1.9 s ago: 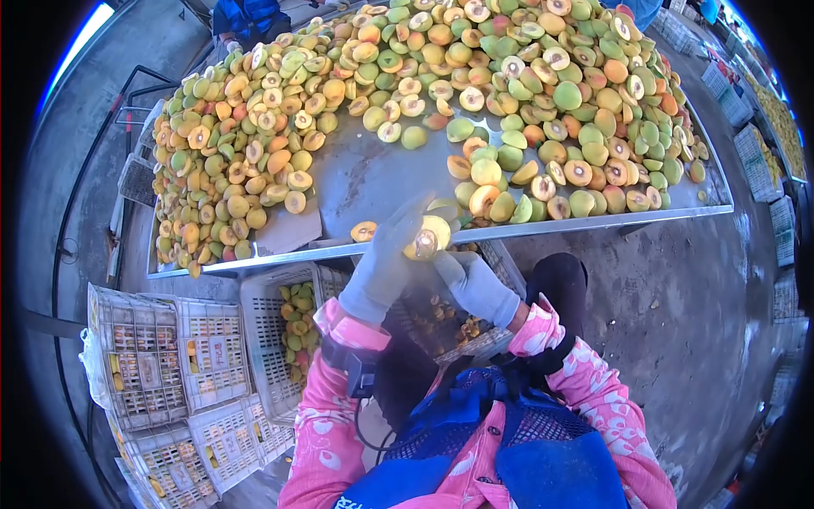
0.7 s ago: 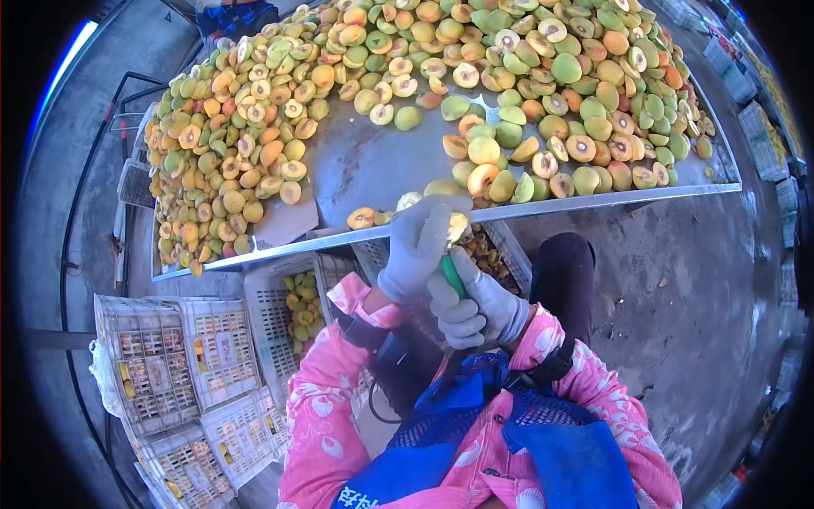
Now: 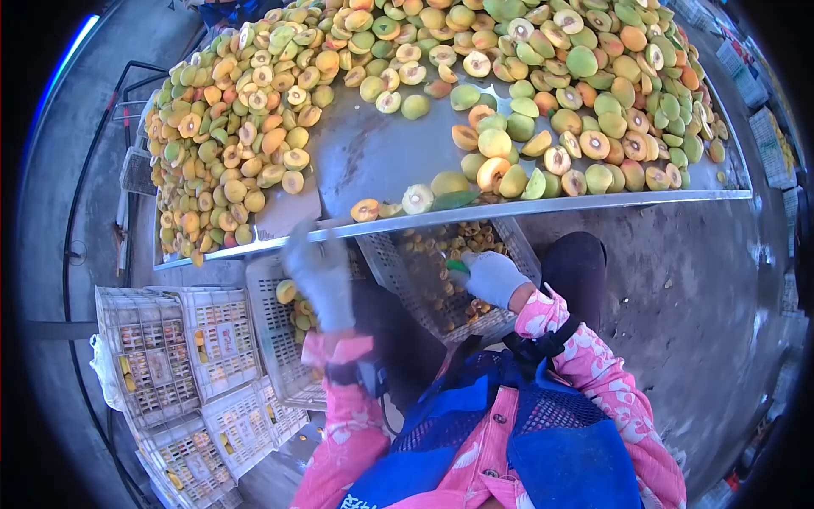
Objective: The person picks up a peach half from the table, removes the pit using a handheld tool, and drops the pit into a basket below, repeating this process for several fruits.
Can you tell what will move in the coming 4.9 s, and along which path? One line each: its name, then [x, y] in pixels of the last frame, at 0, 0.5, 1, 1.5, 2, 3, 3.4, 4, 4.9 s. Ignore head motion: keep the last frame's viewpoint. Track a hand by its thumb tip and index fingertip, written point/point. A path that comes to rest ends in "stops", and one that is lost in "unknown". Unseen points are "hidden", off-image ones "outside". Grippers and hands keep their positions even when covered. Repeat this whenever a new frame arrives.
green-handled pitting tool: [455, 265] [436, 229] [435, 253] [449, 278] [458, 271] [460, 215] [452, 235] [447, 266] [460, 292]
pale green peach half: [417, 199] [402, 191] [416, 238] [440, 236] [298, 273] hidden hidden hidden hidden
large yellow-green peach half: [449, 186] [449, 186] [449, 186] [449, 186] [449, 186] [437, 187] [434, 216] [432, 216] hidden
green leaf: [454, 200] [454, 200] [454, 200] [454, 200] [454, 200] [398, 165] [371, 190] [382, 197] hidden
left hand: [332, 228]/[324, 222] [418, 186]/[409, 178] [396, 200]/[427, 195] [428, 214]/[447, 208] [300, 255]/[295, 249] [443, 179]/[435, 157] [435, 202]/[426, 190] [417, 197]/[424, 189] [283, 275]/[273, 272]
right hand: [454, 269]/[466, 267] [433, 238]/[432, 248] [434, 251]/[420, 266] [453, 246]/[451, 303] [448, 265]/[457, 279] [463, 228]/[460, 231] [453, 241]/[450, 250] [447, 230]/[445, 286] [455, 271]/[459, 306]

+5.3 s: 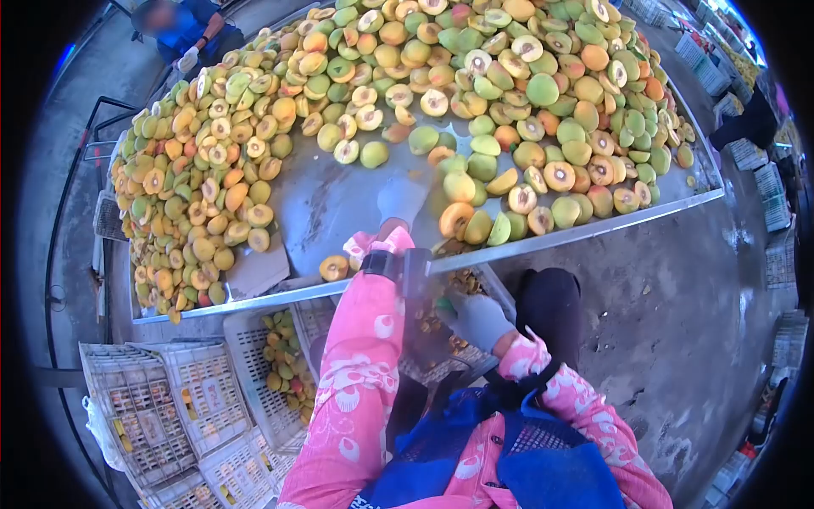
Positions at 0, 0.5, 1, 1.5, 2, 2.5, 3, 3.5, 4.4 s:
green-handled pitting tool: [444, 304] [420, 273] [416, 301] [428, 314] [436, 327] [431, 330] [481, 295] [428, 270] [411, 302]
orange peach half: [416, 217] [407, 252] [403, 270] [413, 267] [431, 283] [262, 361] hidden hidden hidden
yellow peach half: [459, 186] [459, 186] [459, 186] [459, 186] [459, 186] [459, 186] [440, 213] [410, 255] [389, 274]
left hand: [418, 179]/[404, 176] [414, 246]/[374, 217] [376, 250]/[373, 229] [396, 246]/[413, 242] [417, 262]/[430, 261] [268, 331]/[256, 326] [473, 183]/[449, 159] [418, 244]/[398, 221] [367, 248]/[388, 230]
right hand: [439, 307]/[448, 301] [420, 277]/[423, 282] [414, 299]/[415, 329] [426, 288]/[424, 336] [438, 299]/[445, 350] [419, 330]/[432, 336] [473, 300]/[477, 292] [429, 284]/[425, 283] [413, 286]/[408, 327]

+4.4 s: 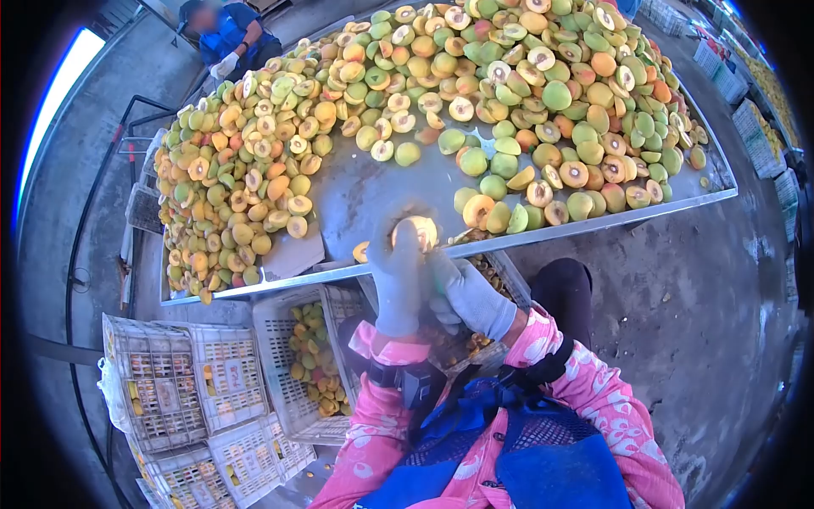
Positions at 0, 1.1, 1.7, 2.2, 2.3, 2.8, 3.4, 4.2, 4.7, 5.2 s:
green-handled pitting tool: [434, 266] [446, 298] [456, 289] [484, 256] [469, 250] [448, 259] [473, 233] [441, 255] [445, 272] [443, 281]
yellow peach half: [416, 234] [443, 260] [301, 344] hidden hidden hidden hidden hidden hidden hidden
large orange peach half: [478, 211] [478, 211] [478, 211] [461, 207] [450, 206] [430, 243] [431, 241] [422, 234] [426, 231] [426, 238]
left hand: [399, 211]/[417, 203] [434, 231]/[451, 235] [327, 275]/[317, 268] [458, 208]/[453, 200] [445, 209]/[444, 200] [428, 234]/[434, 219] [425, 234]/[428, 222] [401, 223]/[422, 215] [427, 234]/[423, 216] [412, 229]/[422, 218]
right hand: [436, 250]/[430, 290] [448, 272]/[452, 321] [453, 291]/[464, 286] [481, 265]/[483, 266] [469, 256]/[468, 258] [449, 266]/[448, 264] [473, 236]/[462, 255] [440, 258]/[437, 267] [446, 249]/[440, 293] [442, 256]/[440, 307]

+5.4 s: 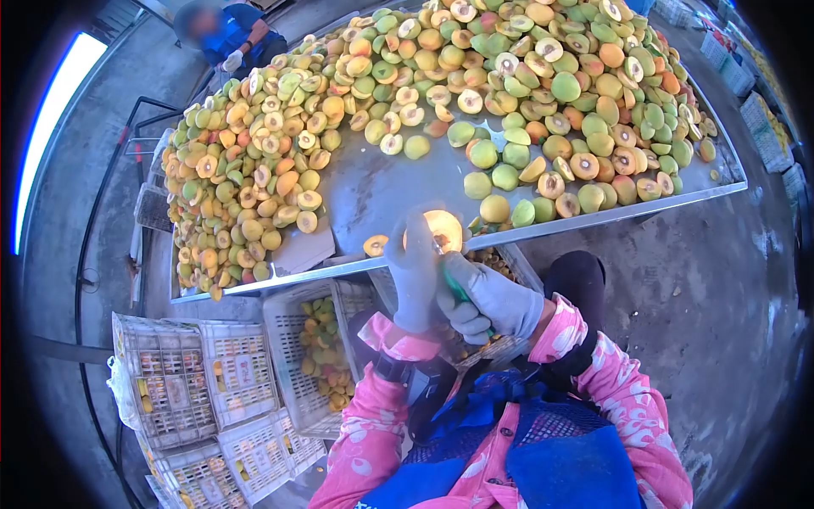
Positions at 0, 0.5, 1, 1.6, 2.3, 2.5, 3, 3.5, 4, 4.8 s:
green-handled pitting tool: [453, 280] [454, 273] [453, 315] [492, 272] [467, 231] [457, 240] [447, 252] [461, 265] [466, 270] [470, 281]
large orange peach half: [436, 234] [445, 237] [385, 268] hidden hidden hidden hidden hidden hidden hidden
yellow-green peach half: [477, 185] [477, 185] [477, 185] [477, 185] [443, 210] [438, 225] [433, 232] [444, 230] [459, 232] [376, 255]
left hand: [421, 223]/[432, 214] [423, 213]/[458, 219] [352, 260]/[379, 258] [450, 206]/[432, 189] [441, 210]/[439, 205] [443, 219]/[434, 212] [427, 220]/[432, 211] [438, 219]/[443, 216] [452, 215]/[457, 217] [382, 247]/[375, 238]
right hand: [451, 251]/[452, 301] [456, 250]/[459, 295] [439, 308]/[453, 333] [482, 282]/[493, 275] [464, 241]/[462, 245] [455, 249]/[455, 255] [447, 251]/[446, 271] [459, 241]/[462, 288] [470, 246]/[470, 290] [466, 286]/[476, 286]

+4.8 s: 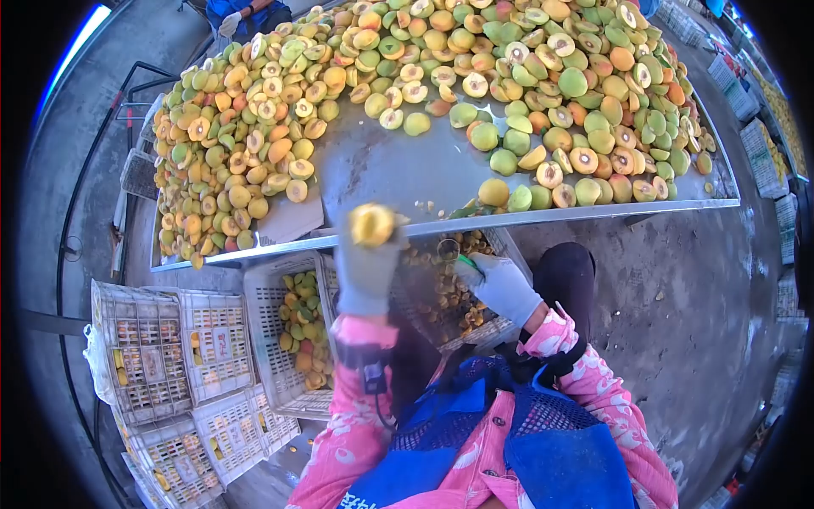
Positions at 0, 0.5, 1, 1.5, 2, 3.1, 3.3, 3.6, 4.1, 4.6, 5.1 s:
green-handled pitting tool: [464, 261] [498, 228] [463, 213] [448, 226] [441, 237] [473, 272] [466, 273] [467, 278] [490, 278] [476, 230] [451, 257]
pale yellow peach half: [390, 118] [390, 118] [411, 152] [434, 205] [432, 215] [479, 235] [459, 231] [333, 268] hidden hidden hidden
golden yellow peach half: [493, 192] [493, 192] [493, 192] [493, 192] [493, 192] [493, 192] [493, 192] [493, 192] [501, 190] [449, 191] [439, 233]
left hand: [378, 218]/[371, 208] [371, 130]/[355, 114] [407, 144]/[403, 140] [432, 189]/[443, 181] [406, 186]/[438, 187] [482, 207]/[492, 227] [446, 203]/[467, 214] [319, 254]/[324, 250] [498, 189]/[501, 169] [436, 182]/[449, 175] [415, 209]/[440, 205]
right hand: [460, 265]/[468, 266] [490, 235]/[499, 228] [455, 219]/[457, 221] [447, 236]/[445, 241] [440, 239]/[436, 256] [474, 242]/[476, 293] [466, 250]/[465, 298] [457, 280]/[472, 277] [488, 282]/[498, 279] [475, 238]/[468, 250] [454, 254]/[444, 269]

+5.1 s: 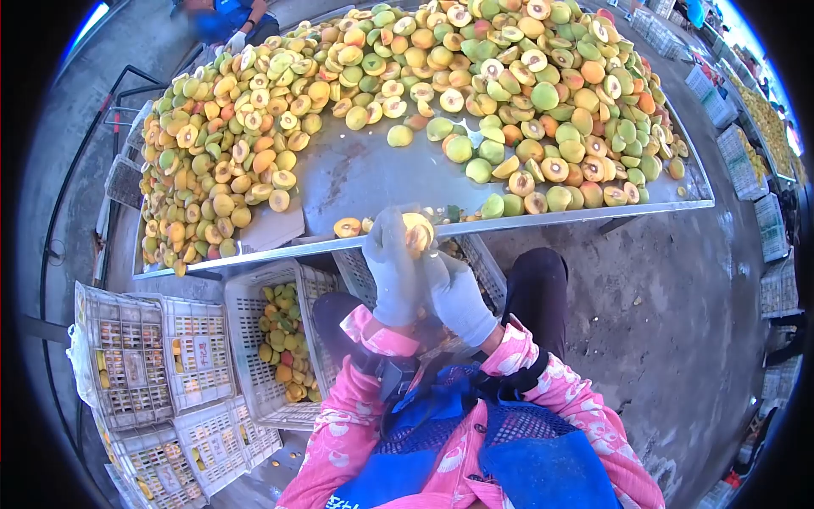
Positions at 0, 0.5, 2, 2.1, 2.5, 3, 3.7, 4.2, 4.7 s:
green-handled pitting tool: [426, 257] [433, 270] [429, 222] [429, 225] [432, 255] [434, 282] [458, 266] [434, 234] [422, 252]
round yellow-green peach half: [399, 136] [399, 136] [419, 202] [419, 205] [423, 215] [343, 258] hidden hidden hidden
green blushed peach half: [458, 148] [458, 148] [458, 148] [458, 148] [458, 148] [458, 148] [440, 177] [418, 211] [416, 227]
left hand: [392, 210]/[415, 208] [411, 210]/[428, 214] [424, 197]/[415, 184] [424, 199]/[414, 187] [405, 197]/[423, 198] [334, 250]/[337, 244] [447, 156]/[444, 142] [386, 187]/[425, 190] [412, 212]/[421, 204]
right hand: [429, 253]/[420, 269] [432, 248]/[428, 289] [428, 223]/[424, 235] [428, 227]/[423, 236] [431, 232]/[427, 273] [430, 266]/[429, 306] [453, 265]/[459, 266] [435, 236]/[434, 245] [422, 250]/[419, 285]

